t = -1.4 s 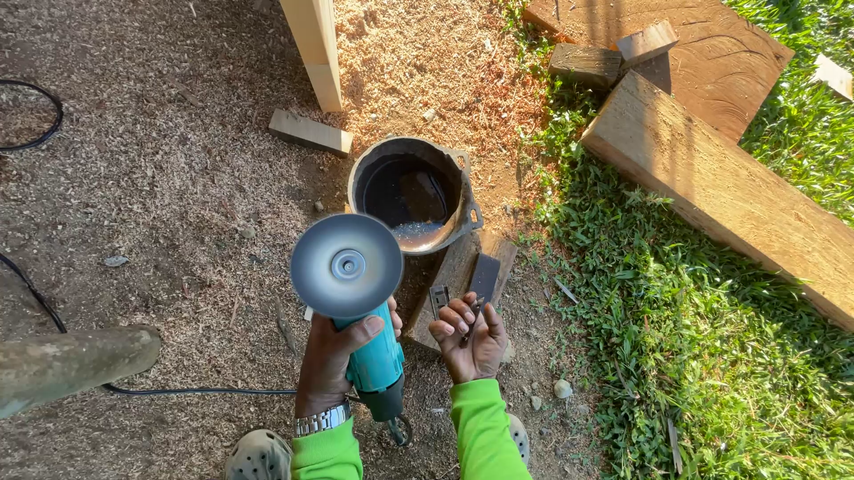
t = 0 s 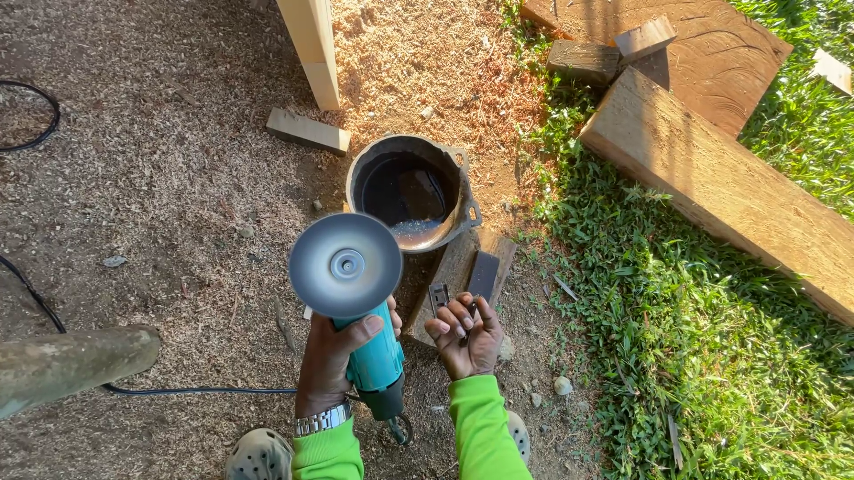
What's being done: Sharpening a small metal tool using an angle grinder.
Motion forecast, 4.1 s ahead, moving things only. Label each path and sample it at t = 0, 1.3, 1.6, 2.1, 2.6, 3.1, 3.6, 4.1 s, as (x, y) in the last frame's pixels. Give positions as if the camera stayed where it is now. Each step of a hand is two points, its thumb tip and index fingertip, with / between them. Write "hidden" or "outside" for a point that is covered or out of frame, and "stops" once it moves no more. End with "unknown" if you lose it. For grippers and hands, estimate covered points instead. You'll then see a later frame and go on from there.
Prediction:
teal angle grinder: (362, 320) (342, 306) (345, 304) (346, 311) (361, 315) (355, 313) (356, 313) (366, 311)
slotted metal planer blade: (470, 317) hidden (404, 207) (517, 232) (499, 275) (502, 266) stops
slotted metal planer blade: (439, 299) (439, 299) (439, 299) (439, 299) (439, 299) (439, 299) (454, 305) (463, 303)
left hand: (378, 322)/(378, 284) (359, 299)/(357, 274) (360, 296)/(359, 272) (367, 308)/(362, 273) (379, 316)/(374, 274) (372, 315)/(370, 278) (372, 317)/(374, 279) (382, 317)/(381, 282)
right hand: (483, 297)/(472, 302) (409, 212)/(409, 215) (405, 219)/(407, 217) (520, 225)/(511, 226) (488, 273)/(497, 273) (455, 301)/(469, 305) (450, 334)/(453, 279) (453, 328)/(458, 278)

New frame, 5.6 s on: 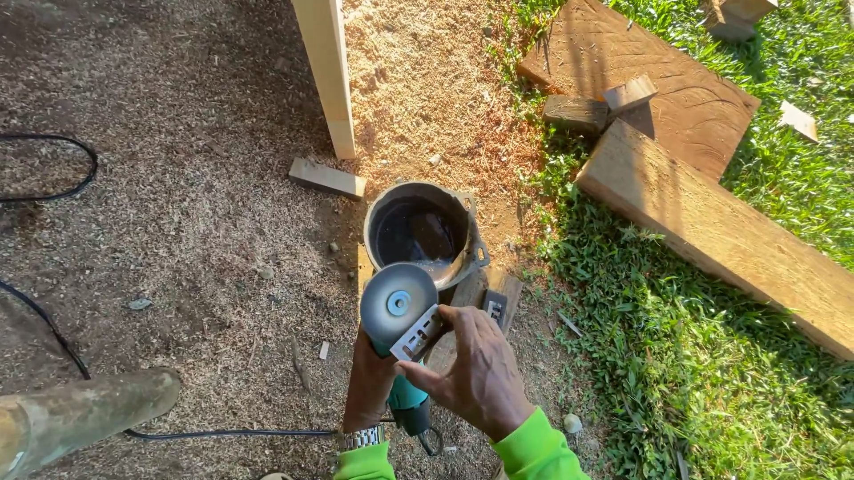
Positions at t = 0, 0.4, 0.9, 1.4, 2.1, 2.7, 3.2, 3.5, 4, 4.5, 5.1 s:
slotted metal planer blade: (418, 333) (415, 330) (413, 330) (416, 328) (430, 322) (441, 314) (451, 308) (455, 306) (464, 302) (473, 298) (430, 331)
left hand: (408, 339)/(391, 307) (406, 359)/(386, 301) (411, 354)/(390, 303) (413, 353)/(392, 302) (418, 347)/(397, 303) (423, 351)/(402, 306) (425, 352)/(404, 306) (426, 354)/(402, 305) (428, 352)/(404, 304) (427, 353)/(403, 306) (415, 350)/(397, 305)
right hand: (403, 371)/(442, 309) (403, 366)/(443, 305) (407, 362)/(446, 304) (410, 362)/(449, 303) (421, 349)/(460, 297) (427, 339)/(471, 292) (433, 333)/(479, 289) (437, 328)/(481, 291) (445, 319)/(492, 287) (450, 317)/(499, 288) (419, 363)/(458, 297)

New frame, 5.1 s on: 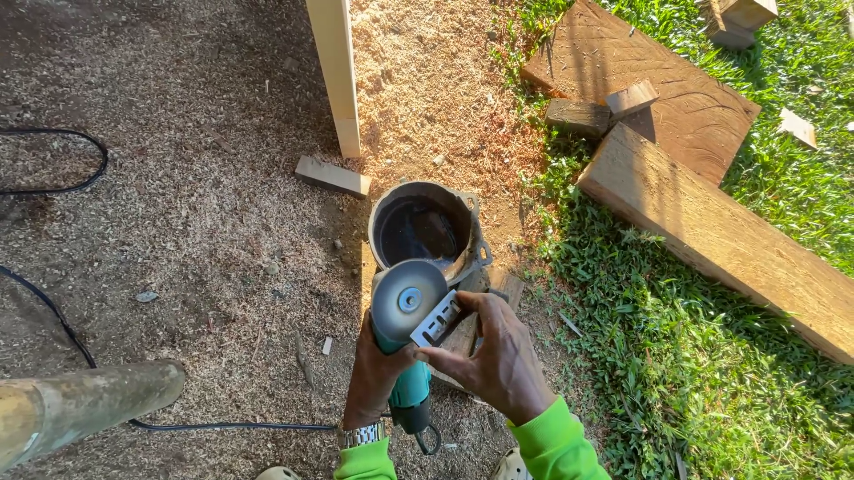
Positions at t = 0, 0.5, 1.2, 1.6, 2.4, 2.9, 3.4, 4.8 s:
slotted metal planer blade: (436, 320) (432, 321) (435, 317) (437, 314) (446, 307) (454, 302) (462, 298) (479, 286)
right hand: (422, 357)/(461, 293) (418, 359)/(458, 297) (421, 355)/(460, 293) (425, 349)/(461, 292) (430, 341)/(471, 284) (438, 333)/(480, 283) (446, 324)/(484, 281) (458, 310)/(507, 278)

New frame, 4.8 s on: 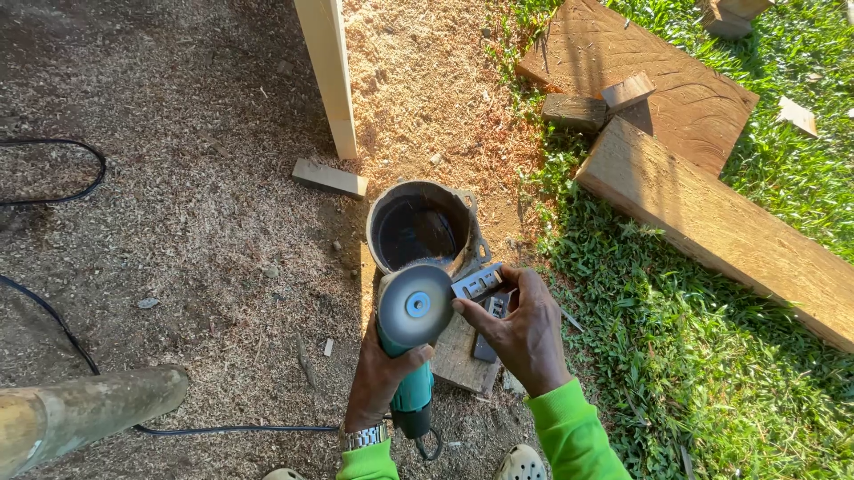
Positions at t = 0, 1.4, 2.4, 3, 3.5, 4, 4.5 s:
teal angle grinder: (414, 347) (407, 341) (407, 343) (407, 345) (407, 345) (373, 344) (331, 368)
slotted metal planer blade: (478, 283) (429, 318) (438, 311) (452, 299) (464, 289) (483, 246) (409, 261)
left hand: (428, 347)/(408, 303) (416, 345)/(392, 300) (422, 346)/(398, 306) (421, 347)/(398, 303) (423, 347)/(399, 303) (390, 343)/(388, 317) (348, 352)/(341, 327)
right hand: (456, 308)/(505, 274) (417, 360)/(449, 287) (425, 348)/(460, 284) (436, 332)/(474, 276) (448, 318)/(483, 272) (469, 264)/(497, 234) (411, 279)/(407, 244)

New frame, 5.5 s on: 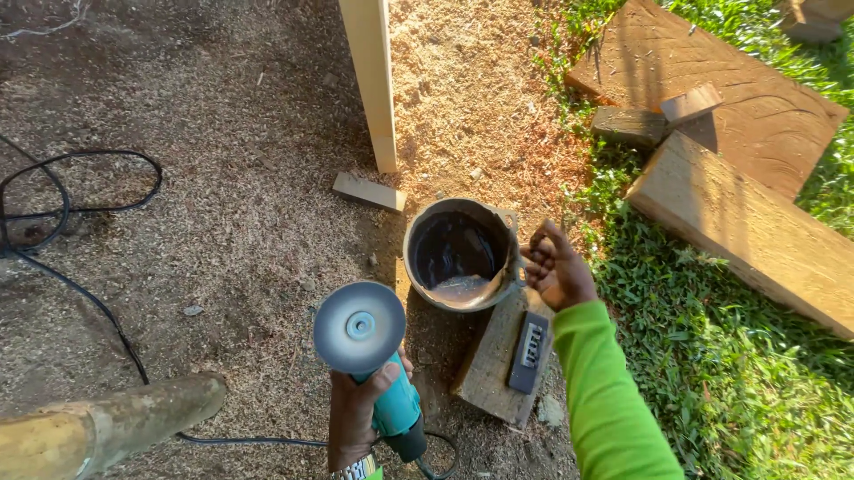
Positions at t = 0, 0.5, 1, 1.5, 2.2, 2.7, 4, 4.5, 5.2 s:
teal angle grinder: (376, 371) (431, 370) (451, 373) (458, 377) (461, 378) stops
slotted metal planer blade: (531, 261) (551, 316) (491, 376) (490, 364) (486, 361) (488, 359) (503, 352) (510, 347) (518, 341)
left hand: (394, 365)/(391, 332) (442, 375)/(435, 337) (466, 374)/(444, 326) (474, 390)/(447, 335) (471, 385)/(445, 333) (474, 389)/(451, 334) (476, 386)/(454, 334) stops
right hand: (551, 224)/(530, 246) (543, 337)/(558, 296) (470, 419)/(518, 347) (471, 405)/(519, 340) (468, 402)/(519, 338) (468, 400)/(521, 338) (484, 386)/(532, 335) (485, 379)/(538, 334) (494, 371)/(544, 326)

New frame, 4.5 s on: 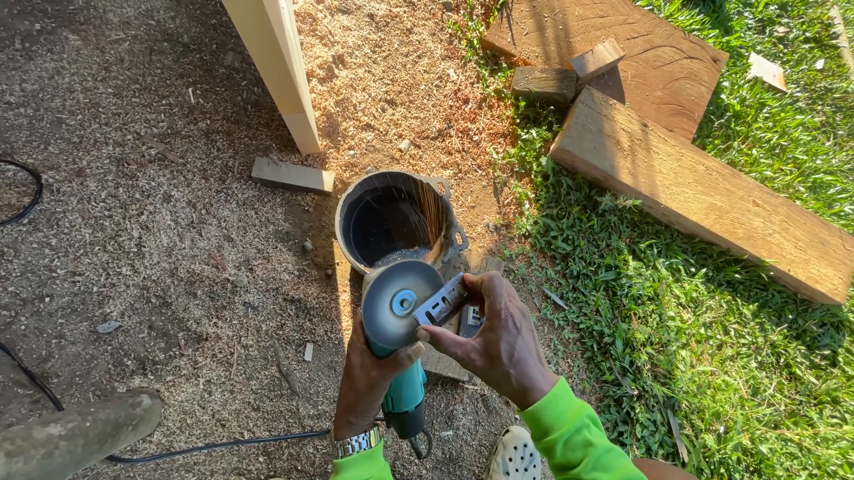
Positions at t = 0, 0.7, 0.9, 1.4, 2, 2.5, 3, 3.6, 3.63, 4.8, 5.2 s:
slotted metal planer blade: (443, 301) (450, 294) (453, 292) (461, 285) (455, 298) (422, 325) (422, 322) (427, 317) (427, 316) (441, 305) (443, 303)
right hand: (423, 337)/(468, 285) (431, 327)/(473, 277) (433, 322)/(479, 276) (440, 313)/(487, 270) (437, 332)/(481, 276) (414, 367)/(447, 296) (413, 363)/(447, 294) (417, 359)/(451, 288) (417, 358)/(451, 288) (426, 342)/(465, 281) (429, 338)/(468, 279)

